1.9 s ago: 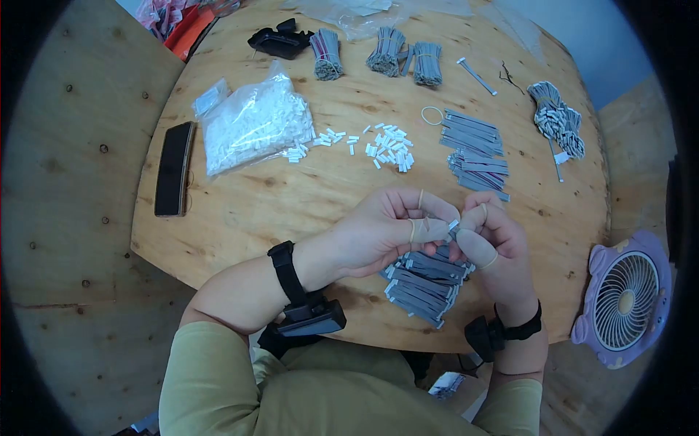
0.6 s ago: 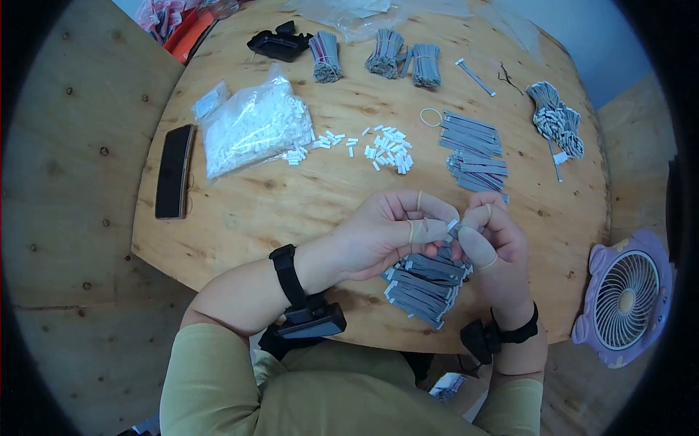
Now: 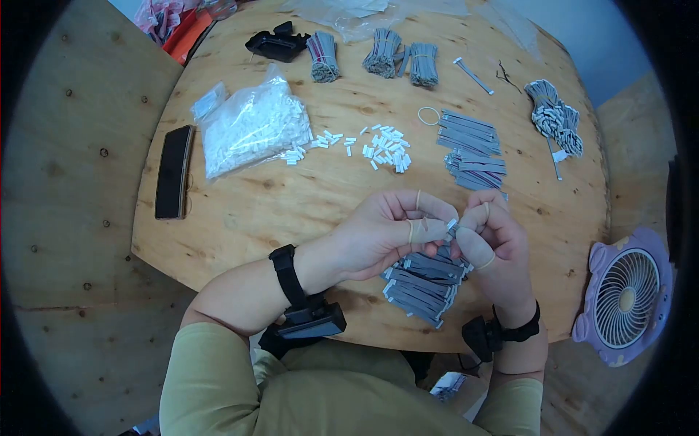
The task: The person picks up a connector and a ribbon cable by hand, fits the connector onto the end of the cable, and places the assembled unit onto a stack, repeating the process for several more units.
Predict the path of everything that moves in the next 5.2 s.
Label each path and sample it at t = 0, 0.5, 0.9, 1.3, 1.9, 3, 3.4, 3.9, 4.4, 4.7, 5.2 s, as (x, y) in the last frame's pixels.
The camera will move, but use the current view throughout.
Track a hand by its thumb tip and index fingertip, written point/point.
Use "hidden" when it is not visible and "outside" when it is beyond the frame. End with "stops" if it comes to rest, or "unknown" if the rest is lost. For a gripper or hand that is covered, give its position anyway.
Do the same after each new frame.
right hand: (462, 236)/(464, 236) (461, 235)/(465, 235) (463, 233)/(463, 235) (462, 232)/(464, 235) (458, 232)/(463, 232) (456, 237)/(462, 239) (457, 238)/(459, 239) (458, 238)/(461, 239) (461, 240)/(463, 236) (453, 246)/(459, 248) (456, 243)/(458, 249)

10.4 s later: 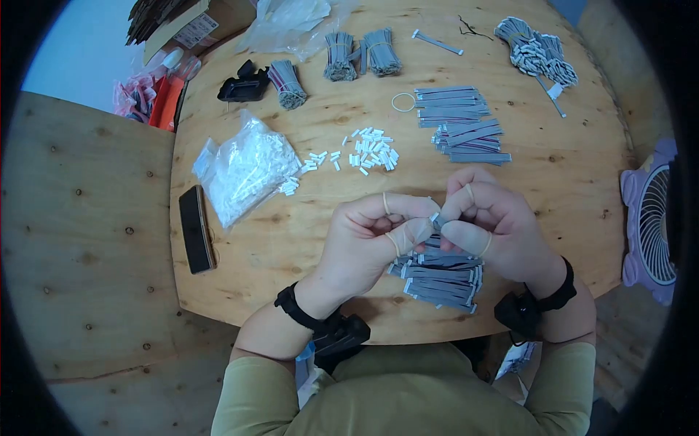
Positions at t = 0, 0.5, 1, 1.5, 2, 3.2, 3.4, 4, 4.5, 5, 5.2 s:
grey ribbon cable: (436, 234) (435, 236) (437, 227) (462, 189) (454, 201) (441, 219) (440, 220) (437, 201) (443, 184) (465, 302) (436, 383)
small white connector: (435, 217) (435, 219) (466, 188) (493, 157) hidden hidden hidden hidden hidden hidden hidden
left hand: (421, 229)/(432, 210) (425, 232)/(433, 213) (430, 230)/(431, 216) (429, 222)/(426, 216) (423, 218)/(430, 211) (422, 212)/(431, 214) (422, 212)/(429, 213) (406, 200)/(408, 197) (332, 168)/(319, 169) (337, 212)/(334, 208) (377, 374)/(389, 353)
right hand: (453, 233)/(453, 230) (449, 230)/(450, 228) (446, 230)/(447, 223) (476, 181)/(473, 178) (458, 209)/(455, 208) (449, 230)/(447, 227) (448, 230)/(447, 227) (438, 205)/(438, 208) (440, 187)/(442, 194) (459, 314)/(459, 309) (433, 396)/(437, 386)

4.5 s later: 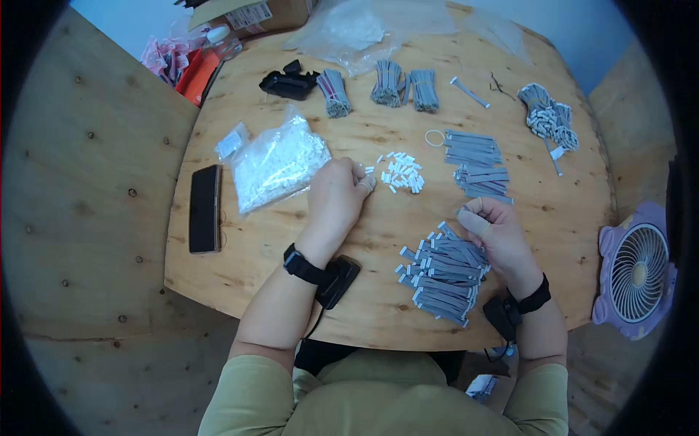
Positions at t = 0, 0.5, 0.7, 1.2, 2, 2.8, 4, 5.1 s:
grey ribbon cable: (465, 211) (489, 294) (469, 356) (453, 392) (463, 300) (441, 261) (441, 255) (443, 253)
small white connector: hidden hidden hidden (442, 379) (453, 294) (434, 257) (434, 252) (435, 250)
left hand: (369, 180)/(357, 178) (392, 215)/(387, 212) (430, 346)/(437, 329) (426, 384)/(444, 371) (444, 301)/(455, 283) (427, 264)/(436, 249) (425, 258)/(436, 243) (427, 256)/(437, 240)
right hand: (463, 213)/(462, 219) (485, 302)/(482, 301) (466, 368)/(468, 361) (453, 402)/(455, 396) (467, 304)/(467, 303) (445, 266)/(446, 266) (442, 261)/(444, 265) (447, 260)/(446, 262)

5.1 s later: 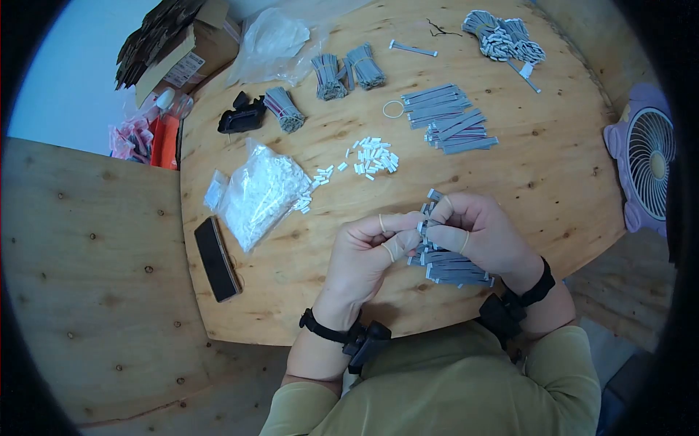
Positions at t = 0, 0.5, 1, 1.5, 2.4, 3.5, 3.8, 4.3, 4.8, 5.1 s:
grey ribbon cable: (428, 227) (428, 229) (427, 228) (427, 231) (427, 244) stops

